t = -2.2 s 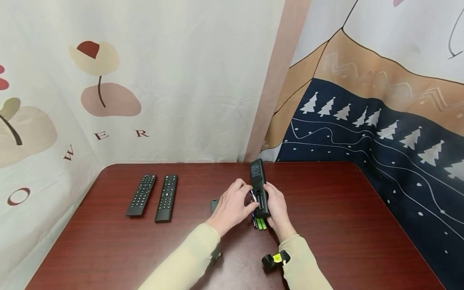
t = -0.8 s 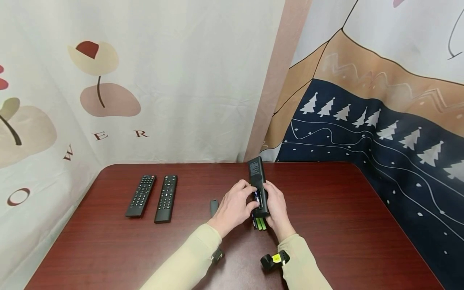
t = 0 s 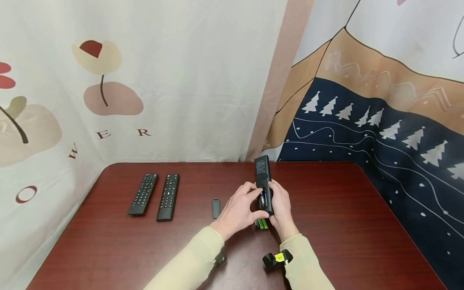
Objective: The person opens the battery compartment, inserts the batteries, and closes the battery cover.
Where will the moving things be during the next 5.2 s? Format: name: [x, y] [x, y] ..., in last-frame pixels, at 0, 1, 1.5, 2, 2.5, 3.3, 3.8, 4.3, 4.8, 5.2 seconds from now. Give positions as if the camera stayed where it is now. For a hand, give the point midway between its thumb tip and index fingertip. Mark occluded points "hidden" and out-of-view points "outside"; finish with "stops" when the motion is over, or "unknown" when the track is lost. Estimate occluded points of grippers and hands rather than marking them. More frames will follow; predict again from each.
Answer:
left hand: [260, 202] [261, 200] [260, 201] [257, 199] [252, 207] [250, 221] [251, 222] [251, 223] [250, 220] [250, 215]

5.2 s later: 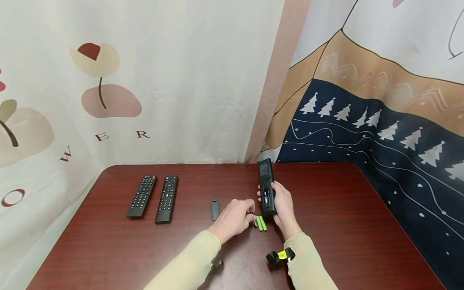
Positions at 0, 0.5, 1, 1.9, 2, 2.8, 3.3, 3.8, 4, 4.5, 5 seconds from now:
black remote with white buttons: [268, 188] [266, 187] [265, 187] [261, 187] [262, 187] [261, 186] stops
dark blue battery: [254, 221] [254, 214] [255, 208] [256, 199] [257, 198] stops
left hand: [249, 217] [247, 208] [247, 202] [248, 194] [249, 194] [255, 202] [257, 205] [257, 203] [257, 203] [257, 201] [254, 199]
right hand: [264, 181] [263, 181] [262, 181] [258, 182] [258, 182] [256, 181] stops

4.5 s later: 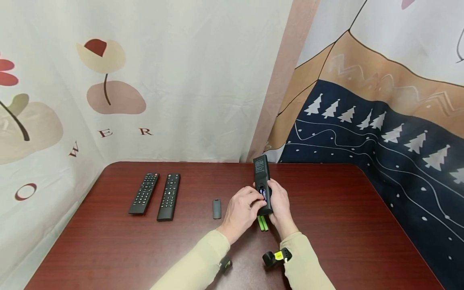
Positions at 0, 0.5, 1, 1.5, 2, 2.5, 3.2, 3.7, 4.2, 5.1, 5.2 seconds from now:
left hand: [260, 201] [256, 199] [255, 199] [255, 200] [252, 200] [244, 199] [235, 198] [230, 198] [222, 199] [215, 204] [215, 205]

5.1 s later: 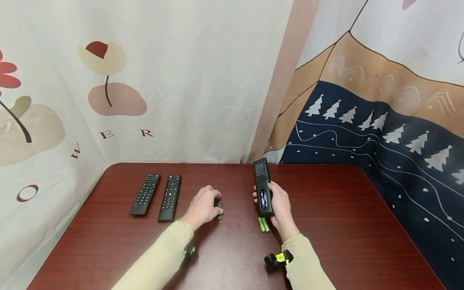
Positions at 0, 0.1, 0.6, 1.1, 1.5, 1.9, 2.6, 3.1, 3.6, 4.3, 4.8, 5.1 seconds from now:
black remote with white buttons: [264, 188] [264, 188] [263, 188] [263, 189] [263, 189] [262, 189] [260, 190] [259, 191] [257, 191] stops
dark blue battery: [263, 199] [263, 199] [263, 199] [262, 201] [262, 201] [261, 201] [260, 202] [258, 203] [257, 203] [254, 204] hidden hidden
dark blue battery: [266, 199] [266, 199] [266, 199] [265, 201] [265, 201] [264, 201] [262, 202] [261, 203] stops
black battery cover: [218, 209] [218, 209] [219, 209] [218, 209] [218, 209] [219, 208] [224, 205] [229, 203] [234, 202] [242, 201] [250, 202] [252, 203]
left hand: [216, 205] [216, 206] [216, 207] [216, 207] [217, 204] [217, 201] [220, 198] [224, 196] [228, 194] [236, 193] [243, 194] [245, 194]
right hand: [261, 182] [261, 182] [261, 182] [260, 183] [259, 184] [259, 184] [257, 185] [256, 185] [254, 186] [251, 186] stops

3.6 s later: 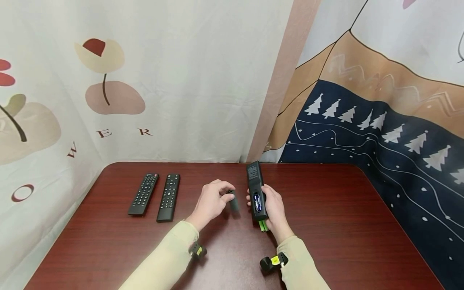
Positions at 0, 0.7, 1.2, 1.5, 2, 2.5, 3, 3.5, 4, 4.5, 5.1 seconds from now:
black battery cover: [233, 201] [241, 201] [250, 202] [252, 203] [253, 203] [255, 203] stops
left hand: [228, 193] [235, 192] [242, 193] [245, 194] [246, 194] [248, 194] stops

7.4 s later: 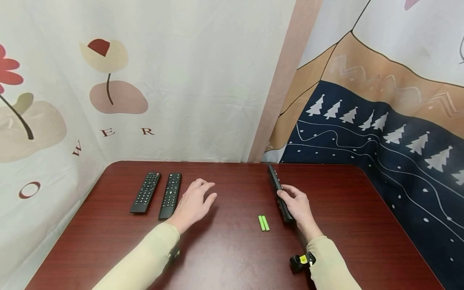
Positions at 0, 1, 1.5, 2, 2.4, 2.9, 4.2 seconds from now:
black remote with white buttons: [280, 194] [291, 196] [295, 195] [298, 196] [301, 197] stops
left hand: [209, 190] [174, 190] [161, 189] [151, 186] [144, 186] [142, 185] [140, 188]
right hand: [273, 189] [285, 190] [288, 191] [291, 191] [295, 192] [299, 194] [301, 193]

